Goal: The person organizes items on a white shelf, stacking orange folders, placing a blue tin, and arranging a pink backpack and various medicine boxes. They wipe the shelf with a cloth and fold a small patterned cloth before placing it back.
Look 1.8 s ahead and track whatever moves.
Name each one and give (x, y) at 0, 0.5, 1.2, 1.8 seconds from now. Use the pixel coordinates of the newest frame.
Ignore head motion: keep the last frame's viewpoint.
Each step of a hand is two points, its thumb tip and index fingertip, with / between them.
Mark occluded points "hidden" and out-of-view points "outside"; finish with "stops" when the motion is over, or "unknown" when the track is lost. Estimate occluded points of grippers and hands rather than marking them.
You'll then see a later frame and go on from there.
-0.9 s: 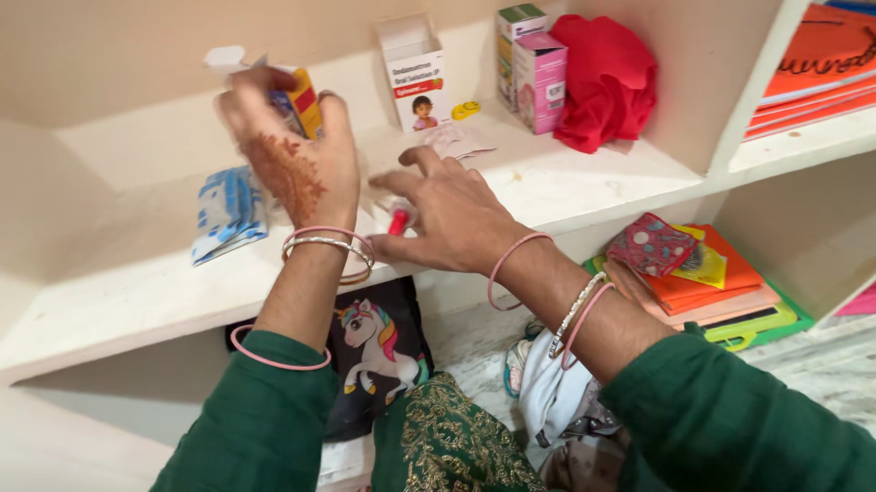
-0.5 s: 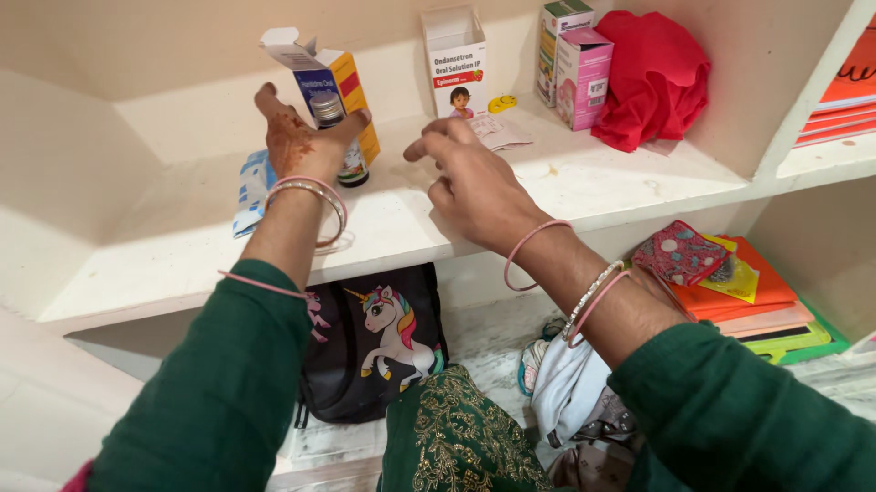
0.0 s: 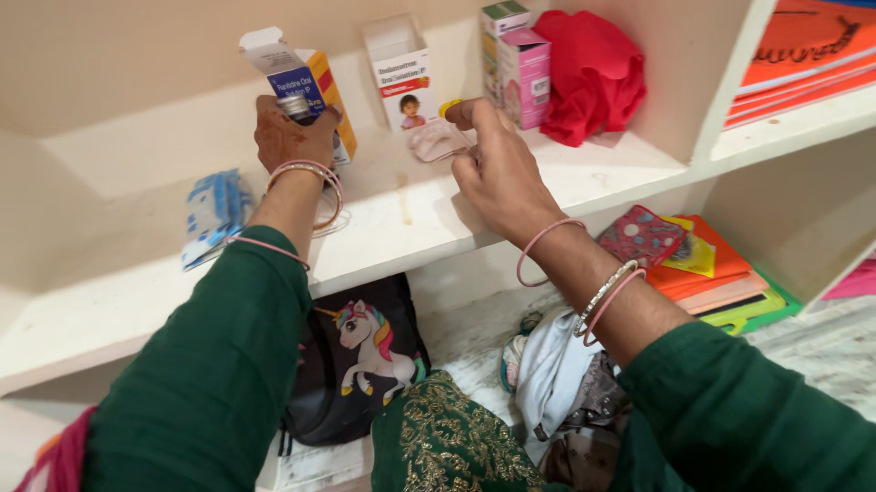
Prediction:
blue and yellow medicine box: (307, 96) (355, 45) (391, 22) (409, 44)
dark medicine bottle with silver cap: (300, 123) (354, 69) (384, 46) (369, 62)
white Ondansetron medicine box: (404, 86) (404, 86) (462, 35) (479, 43)
left hand: (339, 108)/(297, 108) (388, 64)/(350, 59) (415, 52)/(377, 50) (381, 76)/(350, 57)
right hand: (470, 156)/(460, 115) (486, 132)/(484, 90) (496, 110)/(500, 73) (506, 118)/(510, 80)

